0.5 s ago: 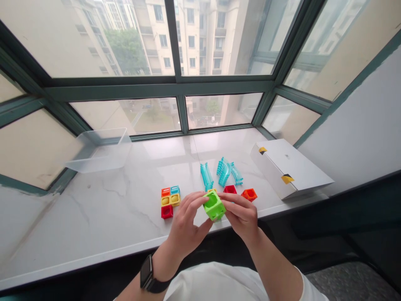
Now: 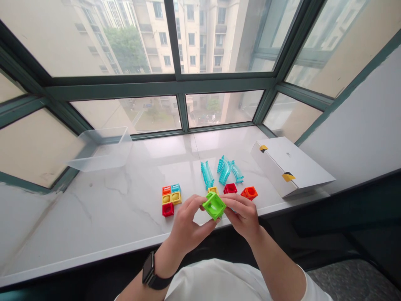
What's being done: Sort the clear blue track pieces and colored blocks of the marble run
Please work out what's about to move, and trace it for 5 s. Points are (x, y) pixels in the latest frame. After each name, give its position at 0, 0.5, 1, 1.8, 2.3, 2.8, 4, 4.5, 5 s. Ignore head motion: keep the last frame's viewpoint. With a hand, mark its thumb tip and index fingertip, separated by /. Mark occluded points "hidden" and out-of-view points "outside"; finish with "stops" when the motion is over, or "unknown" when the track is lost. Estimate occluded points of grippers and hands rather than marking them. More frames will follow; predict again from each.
green cube block: (214, 206) (214, 207) (238, 193) (229, 200) (223, 202) stops
left hand: (215, 217)/(210, 205) (207, 205)/(213, 210) (217, 217)/(212, 201) (217, 215)/(213, 197) (217, 215)/(212, 196) (217, 214)/(214, 198) (219, 216)/(217, 199) (219, 214)/(218, 202) (213, 213)/(210, 198)
right hand: (224, 206)/(217, 202) (222, 208)/(216, 194) (238, 200)/(240, 187) (232, 206)/(230, 194) (227, 208)/(224, 195) (226, 209)/(223, 195) (226, 210)/(222, 197) stops

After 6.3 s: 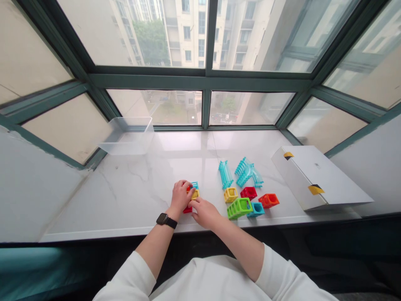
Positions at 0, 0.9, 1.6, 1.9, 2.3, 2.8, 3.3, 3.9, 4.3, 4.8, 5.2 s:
red cube block: (188, 208) (207, 191) (222, 186) (226, 189) (229, 191) (238, 195) (234, 200) (242, 202) (277, 187) (268, 188) (266, 188)
left hand: (193, 188)/(193, 187) (192, 189)/(193, 186) (214, 188)/(212, 181) (216, 188)/(214, 182) (219, 189)/(220, 185) (226, 195)/(225, 186) (235, 201)/(230, 186) (244, 202)/(237, 190) (236, 196)/(235, 189) (244, 187)/(244, 183) (251, 197)/(248, 185)
right hand: (192, 214)/(189, 208) (214, 205)/(209, 193) (229, 206)/(224, 189) (235, 211)/(229, 193) (238, 207)/(240, 184) (245, 203)/(243, 183) (247, 207)/(238, 195) (247, 209)/(242, 198) (281, 194)/(279, 181) (275, 194)/(268, 182) (273, 195)/(266, 183)

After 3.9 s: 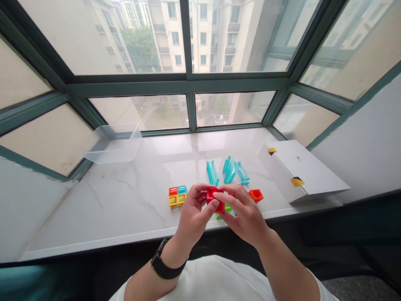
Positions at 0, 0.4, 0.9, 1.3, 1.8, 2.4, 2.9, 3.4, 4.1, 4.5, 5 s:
red cube block: (216, 200) (252, 183) (250, 184) (249, 185) (242, 185) (239, 185) stops
left hand: (216, 201)/(212, 189) (212, 195)/(213, 188) (226, 186)/(226, 182) (236, 195)/(233, 183) (237, 196)/(235, 183) (237, 195)/(234, 184) (236, 195)/(234, 185) (235, 196)/(234, 185) (236, 196)/(234, 186) (235, 196)/(234, 185) (234, 195)/(236, 183)
right hand: (221, 207)/(214, 196) (257, 189)/(254, 177) (257, 190)/(249, 179) (256, 191)/(248, 180) (247, 190)/(242, 180) (243, 189)/(237, 180) (243, 189)/(236, 180) (242, 189)/(236, 180) (242, 191)/(236, 179) stops

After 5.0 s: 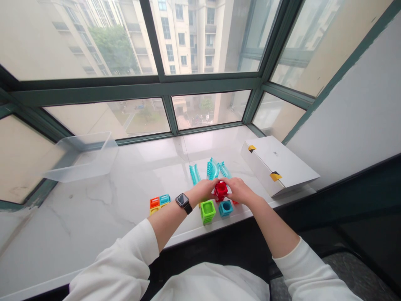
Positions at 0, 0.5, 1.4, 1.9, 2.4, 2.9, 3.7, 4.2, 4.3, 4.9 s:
red cube block: (221, 188) (209, 198) stops
yellow cube block: (164, 208) (164, 208) (163, 212) (168, 213) (163, 202) (167, 208) (168, 221) (170, 223) (177, 213) (184, 208)
left hand: (218, 198)/(220, 186) (163, 185)/(164, 184) (161, 198)/(163, 197) (162, 198)/(164, 198) (162, 200)/(162, 196) (167, 205)/(168, 194) (172, 210)/(168, 207) (169, 213)/(171, 210) (167, 212)/(172, 203) (183, 217)/(185, 195)
right hand: (227, 194)/(219, 181) (230, 195)/(220, 179) (170, 215)/(168, 213) (172, 217)/(173, 216) (176, 207)/(169, 206) (185, 209)/(174, 213) (184, 226)/(176, 202) (183, 230)/(179, 200) (188, 220)/(185, 194) (187, 215)/(186, 198)

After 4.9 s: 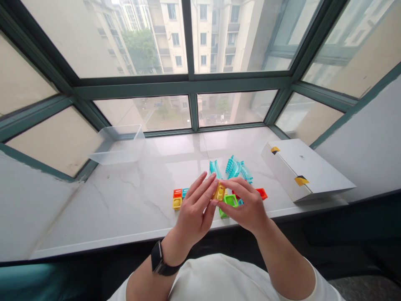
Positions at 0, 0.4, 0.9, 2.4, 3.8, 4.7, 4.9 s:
yellow cube block: (219, 192) (216, 187) (213, 189) (225, 182) (222, 187) stops
left hand: (215, 201)/(220, 181) (190, 195)/(186, 198) (207, 197)/(203, 186) (218, 202)/(218, 189) stops
right hand: (218, 200)/(219, 184) (221, 197)/(224, 182) (218, 203)/(223, 179) (229, 186)/(226, 178) (227, 190)/(224, 184) stops

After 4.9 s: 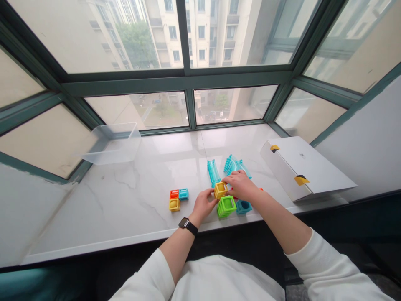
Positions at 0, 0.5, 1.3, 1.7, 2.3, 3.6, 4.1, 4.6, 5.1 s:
yellow cube block: (174, 204) (174, 204) (174, 204) (174, 204) (174, 204) (190, 193) (211, 179) (209, 186) (215, 189)
left hand: (218, 200)/(218, 191) (218, 200)/(218, 191) (218, 200)/(217, 191) (218, 201)/(216, 190) (176, 195)/(172, 186) (180, 190)/(181, 185) (200, 180)/(205, 174) (204, 187)/(202, 179) (205, 182)/(206, 188)
right hand: (226, 192)/(224, 185) (226, 192)/(224, 185) (234, 182)/(225, 176) (230, 178)/(225, 172) (194, 206)/(184, 194) (197, 206)/(194, 199) (221, 192)/(216, 184) (221, 199)/(214, 189) (229, 193)/(222, 189)

